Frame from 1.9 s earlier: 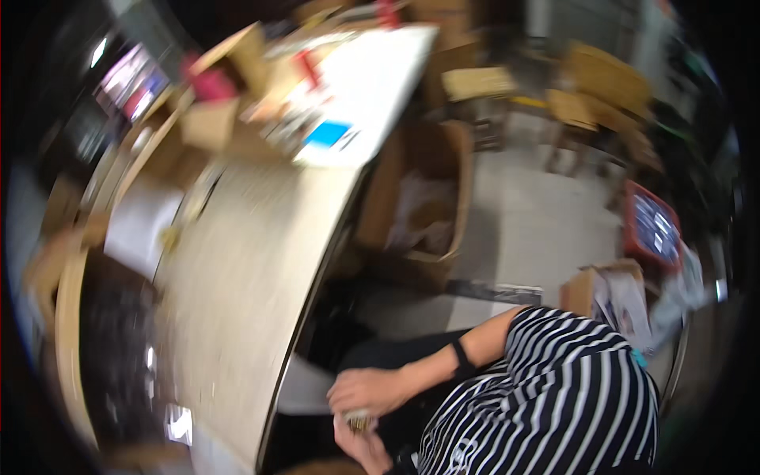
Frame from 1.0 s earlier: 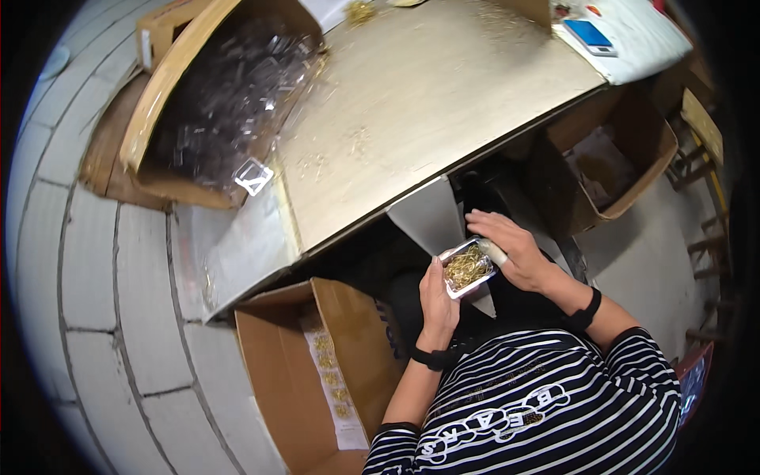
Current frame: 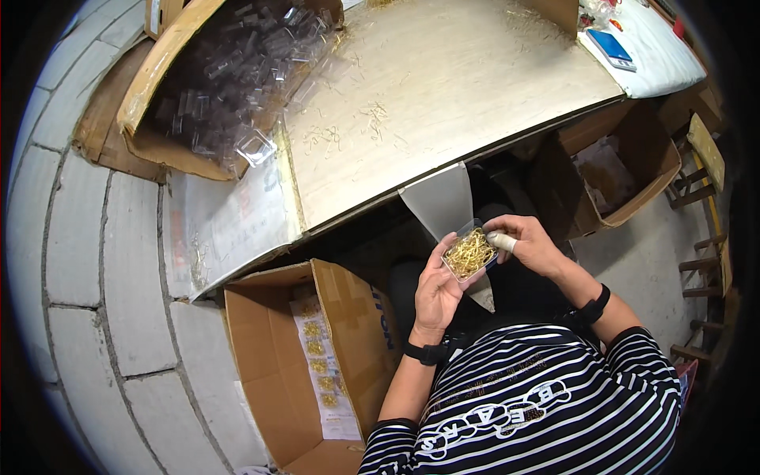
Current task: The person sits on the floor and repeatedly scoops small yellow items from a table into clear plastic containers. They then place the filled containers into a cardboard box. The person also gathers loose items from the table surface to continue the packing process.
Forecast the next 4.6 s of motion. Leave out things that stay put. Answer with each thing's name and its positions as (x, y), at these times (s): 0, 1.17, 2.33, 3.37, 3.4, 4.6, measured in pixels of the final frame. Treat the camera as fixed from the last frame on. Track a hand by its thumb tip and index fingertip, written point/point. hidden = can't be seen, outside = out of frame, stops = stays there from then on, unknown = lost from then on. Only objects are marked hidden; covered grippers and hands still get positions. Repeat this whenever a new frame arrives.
clear plastic container: (469, 255) (456, 247) (363, 294) (391, 406) (395, 407) hidden
left hand: (450, 267)/(456, 237) (428, 254)/(444, 235) (333, 297)/(349, 283) (379, 410)/(381, 405) (383, 410)/(385, 405) (395, 416)/(395, 415)
right hand: (493, 235)/(486, 230) (451, 272)/(450, 265) (378, 278)/(382, 278) (458, 247)/(452, 242) (457, 248)/(451, 243) (439, 224)/(424, 213)

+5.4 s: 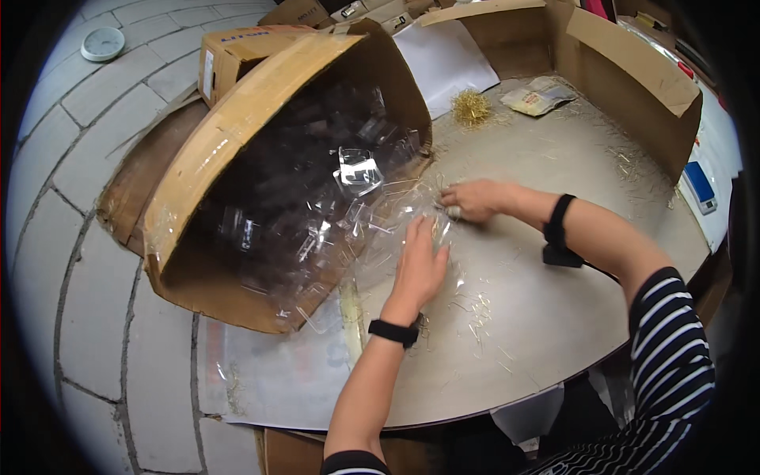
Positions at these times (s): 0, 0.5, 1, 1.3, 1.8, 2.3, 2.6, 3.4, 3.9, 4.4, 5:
clear plastic container: hidden (455, 333) (432, 341) (468, 349) (469, 455) (529, 433) (531, 430) (524, 432) (526, 430) (529, 431) (534, 434)
left hand: (443, 253)/(430, 224) (445, 313)/(429, 276) (431, 343)/(398, 307) (454, 342)/(458, 324) (444, 451)/(465, 438) (506, 415)/(525, 411) (507, 417)/(525, 413) (504, 419)/(523, 415) (509, 419)/(526, 415) (508, 416)/(523, 413) (516, 419)/(533, 413)
right hand: (452, 213)/(439, 202) (480, 253)/(483, 247) (496, 257)/(503, 255) (475, 302)/(491, 303) (498, 313)/(479, 282) (490, 376)/(480, 354) (482, 406)/(468, 386) (562, 290)/(554, 260) (552, 271)/(547, 237) (497, 342)/(488, 310) (559, 430)/(550, 424)

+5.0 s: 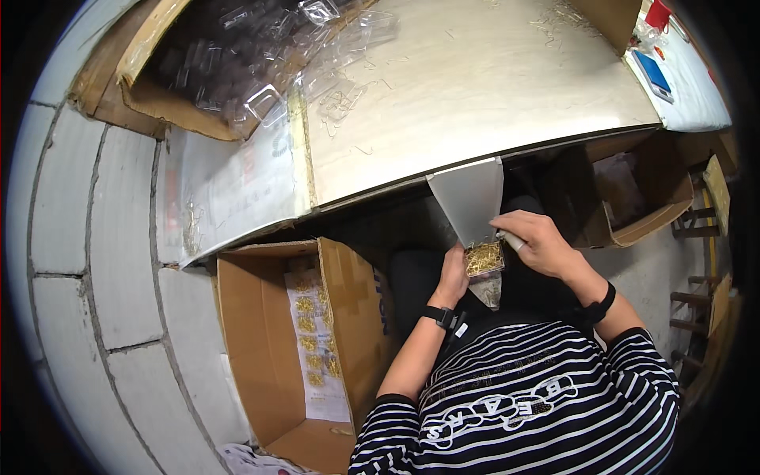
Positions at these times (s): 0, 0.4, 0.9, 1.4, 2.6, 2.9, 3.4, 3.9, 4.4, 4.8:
clear plastic container: (483, 259) (474, 278) (495, 256) (505, 247) (507, 257) (496, 245) (491, 242) (498, 245) (437, 291) (451, 274)
left hand: (462, 236)/(480, 236) (462, 258)/(475, 258) (480, 228)/(493, 227) (525, 231)/(522, 215) (491, 236)/(503, 232) (483, 234)/(489, 225) (483, 233)/(488, 224) (469, 228)/(489, 222) (418, 276)/(434, 275) (430, 257)/(449, 259)
right hand: (507, 234)/(495, 220) (509, 254)/(501, 235) (505, 259)/(505, 228) (504, 244)/(512, 212) (527, 240)/(530, 236) (524, 244)/(529, 229) (525, 254)/(520, 244) (521, 241)/(513, 223) (547, 52)/(549, 39) (492, 128)/(476, 101)

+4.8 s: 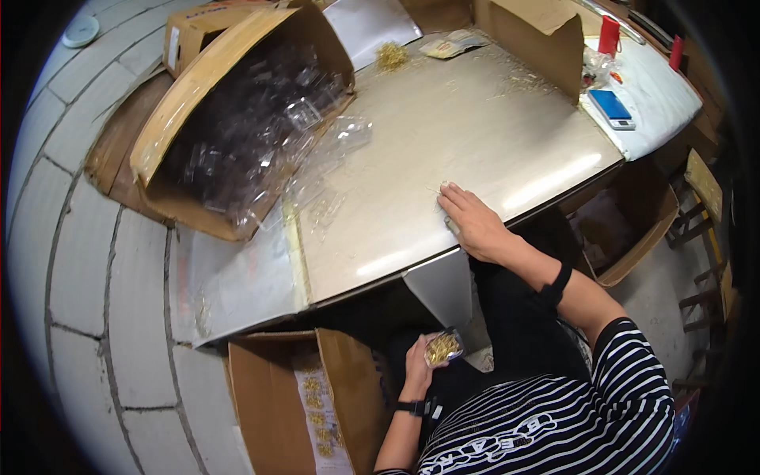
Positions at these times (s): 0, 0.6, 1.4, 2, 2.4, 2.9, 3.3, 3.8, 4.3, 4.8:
clear plastic container: (443, 348) (468, 330) (441, 353) (387, 369) (347, 384) (307, 439) (376, 461) hidden hidden hidden
left hand: (422, 335)/(440, 335) (449, 316)/(462, 312) (421, 335)/(441, 331) (356, 365)/(376, 352) (318, 379)/(338, 366) (292, 438)/(300, 433) (363, 460)/(365, 458) (325, 408)/(328, 407) (264, 345)/(260, 340) (293, 256)/(297, 251)
right hand: (460, 216)/(444, 193) (441, 280)/(426, 262) (462, 364)/(440, 345) (395, 372)/(373, 329) (369, 385)/(340, 362) (440, 317)/(414, 304) (460, 321)/(434, 312) (428, 322)/(410, 302) (532, 93)/(529, 72) (471, 67)/(474, 53)

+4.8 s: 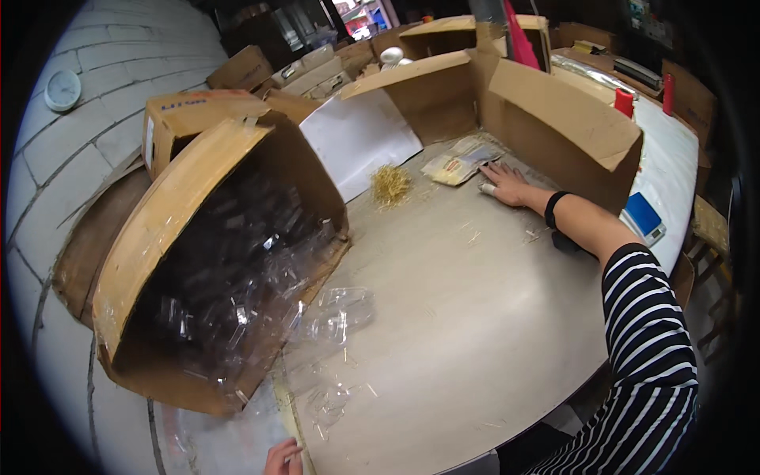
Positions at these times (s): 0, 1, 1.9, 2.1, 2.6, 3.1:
clear plastic container: (328, 401) (318, 393) outside outside outside outside
left hand: (294, 456)/(297, 448) (336, 390)/(310, 368) outside (463, 474)/(481, 468) (469, 471)/(493, 464) (463, 472)/(481, 465)
right hand: (482, 191)/(484, 169) (478, 347)/(476, 308) (427, 372)/(416, 343) (420, 406)/(408, 382) (462, 458)/(446, 439) outside

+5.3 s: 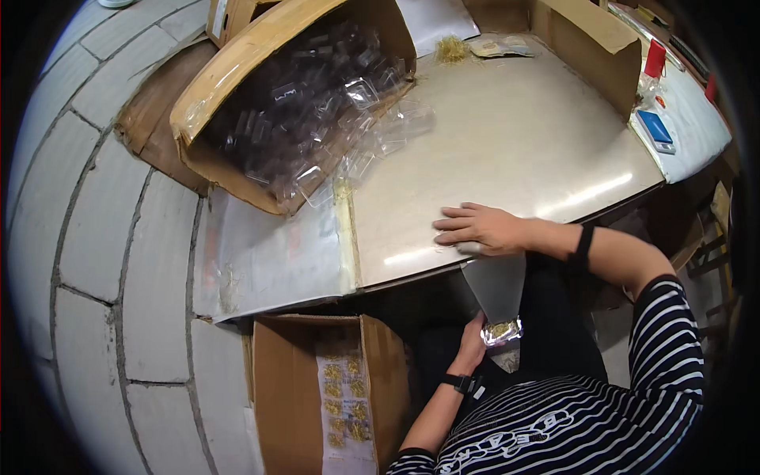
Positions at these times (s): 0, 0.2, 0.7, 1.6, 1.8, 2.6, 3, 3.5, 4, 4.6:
clear plastic container: (501, 332) (500, 329) (501, 346) (509, 331) (509, 328) (510, 325) (510, 321) (511, 323) (511, 328) (504, 316)
left hand: (478, 311)/(495, 312) (487, 312)/(500, 306) (483, 324)/(502, 327) (492, 318)/(504, 314) (491, 313)/(502, 309) (498, 313)/(502, 305) (496, 308)/(498, 301) (488, 306)/(505, 301) (510, 311)/(514, 302) (506, 307)/(507, 291)
right hand: (461, 253)/(437, 239) (501, 299)/(477, 276) (524, 335)/(513, 316) (529, 308)/(527, 305) (526, 314)/(523, 308) (526, 307)/(525, 301) (530, 307)/(530, 298) (525, 318)/(524, 298) (522, 334)/(518, 315) (509, 332)/(510, 296)

